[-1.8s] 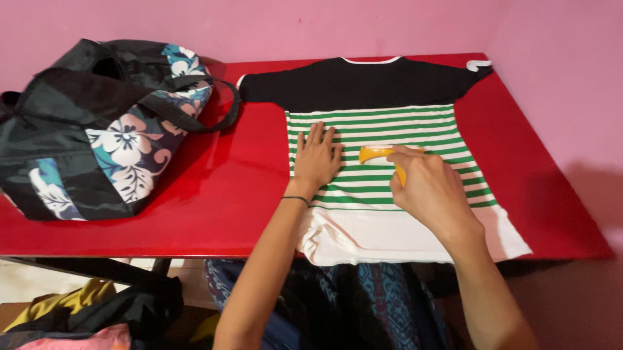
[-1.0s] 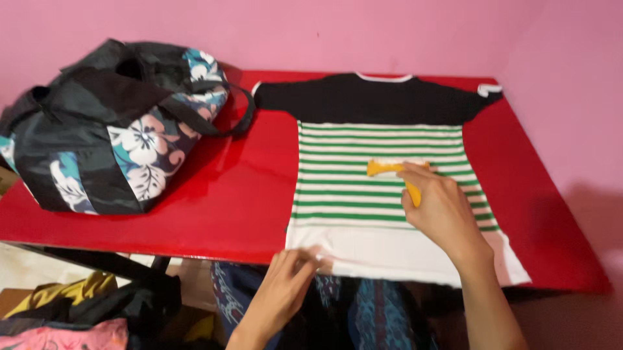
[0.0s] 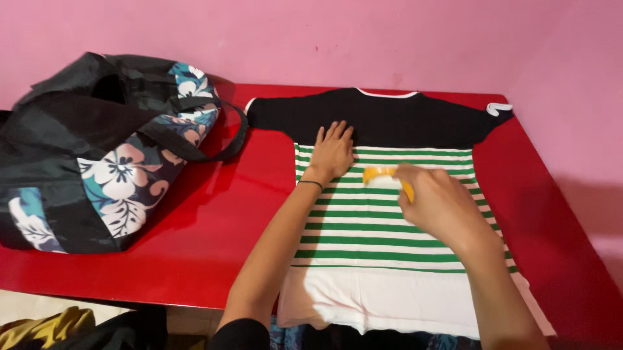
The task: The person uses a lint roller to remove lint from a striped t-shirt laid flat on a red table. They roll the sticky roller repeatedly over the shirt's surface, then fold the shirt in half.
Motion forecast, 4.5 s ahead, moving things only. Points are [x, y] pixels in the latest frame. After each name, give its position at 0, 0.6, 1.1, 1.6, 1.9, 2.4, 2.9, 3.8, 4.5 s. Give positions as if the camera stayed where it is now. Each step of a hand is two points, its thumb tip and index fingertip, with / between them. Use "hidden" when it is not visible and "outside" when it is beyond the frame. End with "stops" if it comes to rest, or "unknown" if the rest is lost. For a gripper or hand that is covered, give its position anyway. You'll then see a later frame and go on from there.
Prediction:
yellow lint roller: [391, 175] [377, 129] [373, 109] [369, 130] [371, 137] [377, 162] [383, 186] [403, 278] [413, 315]
left hand: [352, 145]/[351, 126] [349, 148]/[348, 129] [348, 150]/[346, 130] [346, 151]/[345, 131] [347, 147]/[344, 130] [347, 151]/[346, 132] [358, 159]/[365, 139] [381, 173]/[376, 149] [376, 169]/[374, 160]
right hand: [413, 201]/[405, 183] [393, 139]/[384, 125] [386, 121]/[382, 109] [383, 132]/[377, 122] [383, 140]/[375, 130] [405, 176]/[388, 160] [410, 214]/[398, 192] outside/[410, 328] outside

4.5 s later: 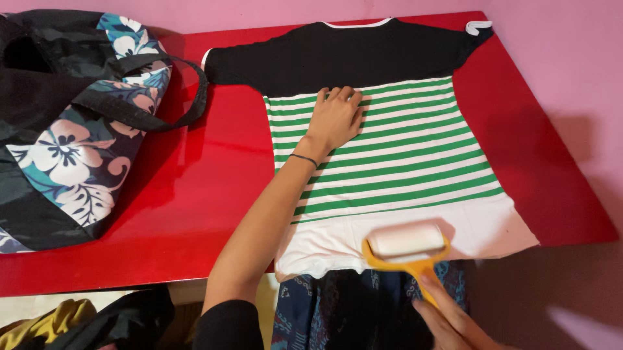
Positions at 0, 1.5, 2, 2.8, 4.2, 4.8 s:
yellow lint roller: [410, 254] [415, 199] [410, 175] [397, 140] [358, 47] [352, 41]
left hand: [361, 111]/[358, 100] [359, 112]/[356, 103] [357, 112]/[355, 101] [328, 103]/[332, 86] [329, 105]/[322, 84] [329, 106]/[322, 86]
right hand: [441, 319]/[426, 298] [434, 255]/[428, 230] [414, 225]/[411, 201] [406, 170]/[401, 154] [376, 61]/[370, 56] [367, 56]/[364, 55]

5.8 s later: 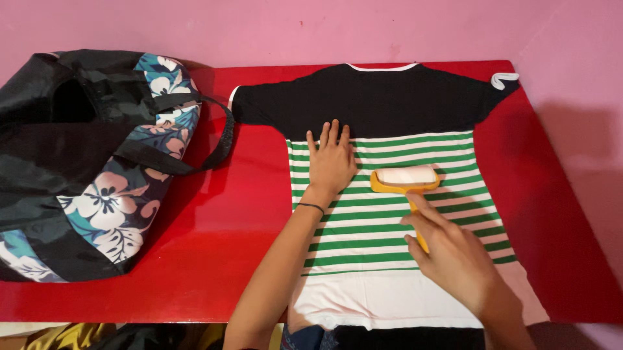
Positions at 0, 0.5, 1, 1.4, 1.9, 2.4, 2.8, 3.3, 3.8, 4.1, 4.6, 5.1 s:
yellow lint roller: [408, 186] [422, 244] [429, 295] [438, 312] [442, 325] [468, 329] [460, 309] [449, 259] [435, 225] [431, 210] [424, 191] [412, 163]
left hand: [350, 149]/[344, 126] [352, 149]/[347, 127] [380, 164]/[383, 141] [413, 184]/[404, 152] [413, 185]/[404, 155] [413, 185]/[406, 155] [413, 186]/[405, 156] [409, 185]/[403, 157] [373, 150]/[381, 137] [360, 153]/[356, 132] stops
right hand: [405, 242]/[408, 222] [424, 317]/[422, 295] outside outside outside outside/[476, 337] outside/[469, 316] [462, 313]/[466, 272] [453, 273]/[451, 232] [448, 245]/[439, 210] [441, 213]/[431, 189] [430, 181]/[427, 163]

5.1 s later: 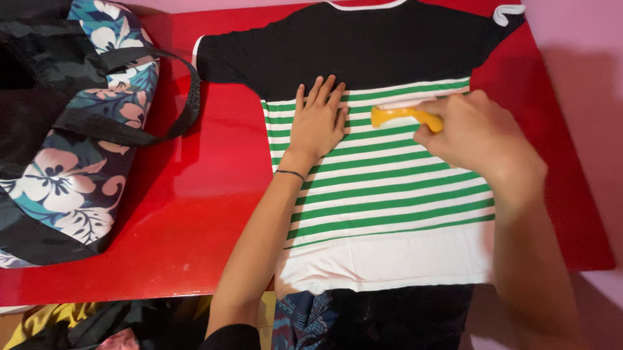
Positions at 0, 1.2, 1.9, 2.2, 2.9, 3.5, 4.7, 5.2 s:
yellow lint roller: [406, 114] [385, 18] [399, 73] [412, 113] [437, 221] [444, 255] [472, 263] [469, 203]
left hand: [345, 108]/[342, 84] [347, 110]/[344, 85] [347, 109]/[341, 84] [348, 111]/[343, 86] [349, 107]/[343, 82] [351, 108]/[351, 83] [388, 133]/[386, 101] [389, 134]/[386, 100]
right hand: [427, 134]/[424, 113] [390, 53]/[388, 24] [410, 102]/[405, 69] [427, 151]/[426, 124] [437, 277]/[442, 233] [455, 326]/[457, 278] [477, 316]/[476, 260] [476, 253]/[477, 201]

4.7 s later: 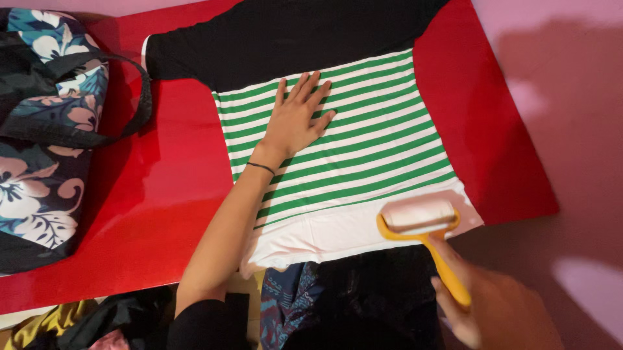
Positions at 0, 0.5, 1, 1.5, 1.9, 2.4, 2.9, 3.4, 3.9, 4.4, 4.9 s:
yellow lint roller: [421, 227] [408, 167] [396, 136] [379, 89] [364, 44] outside [357, 25] [379, 84] [402, 149] [422, 208] [439, 239]
left hand: [333, 113]/[329, 83] [334, 114]/[329, 82] [335, 117]/[332, 85] [335, 116]/[331, 84] [334, 115]/[330, 83] [334, 112]/[328, 80] [334, 113]/[329, 82] [335, 114]/[331, 82] [337, 117]/[338, 80] [353, 217]/[331, 173] [320, 219]/[283, 182]
right hand: [429, 276]/[424, 224] [418, 214]/[414, 165] [419, 187]/[415, 147] [403, 122]/[390, 87] [374, 65]/[373, 34] [356, 22]/outside [369, 30]/[356, 18] [391, 112]/[383, 88] [409, 188]/[397, 144] [432, 264]/[425, 220] [455, 278]/[453, 229]

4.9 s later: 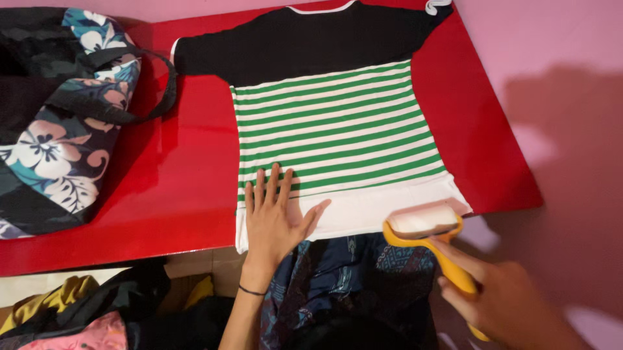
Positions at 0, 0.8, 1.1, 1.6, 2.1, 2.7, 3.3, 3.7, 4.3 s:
yellow lint roller: [425, 234] [443, 174] [443, 167] [427, 134] [413, 76] [404, 56] [388, 20] [391, 26] [408, 93]
left hand: [316, 207]/[286, 171] [405, 207]/[383, 165] [405, 207]/[378, 166] [406, 206]/[379, 167] [407, 208]/[381, 169] [404, 209]/[378, 170] [405, 212]/[379, 173] [406, 212]/[381, 171] [404, 209]/[379, 168]
right hand: [439, 271]/[440, 226] [444, 223]/[451, 181] [446, 215]/[447, 168] [439, 164]/[435, 133] [419, 103]/[415, 77] [414, 72]/[406, 53] [394, 47]/[392, 19] [392, 50]/[392, 22] [415, 122]/[411, 92]

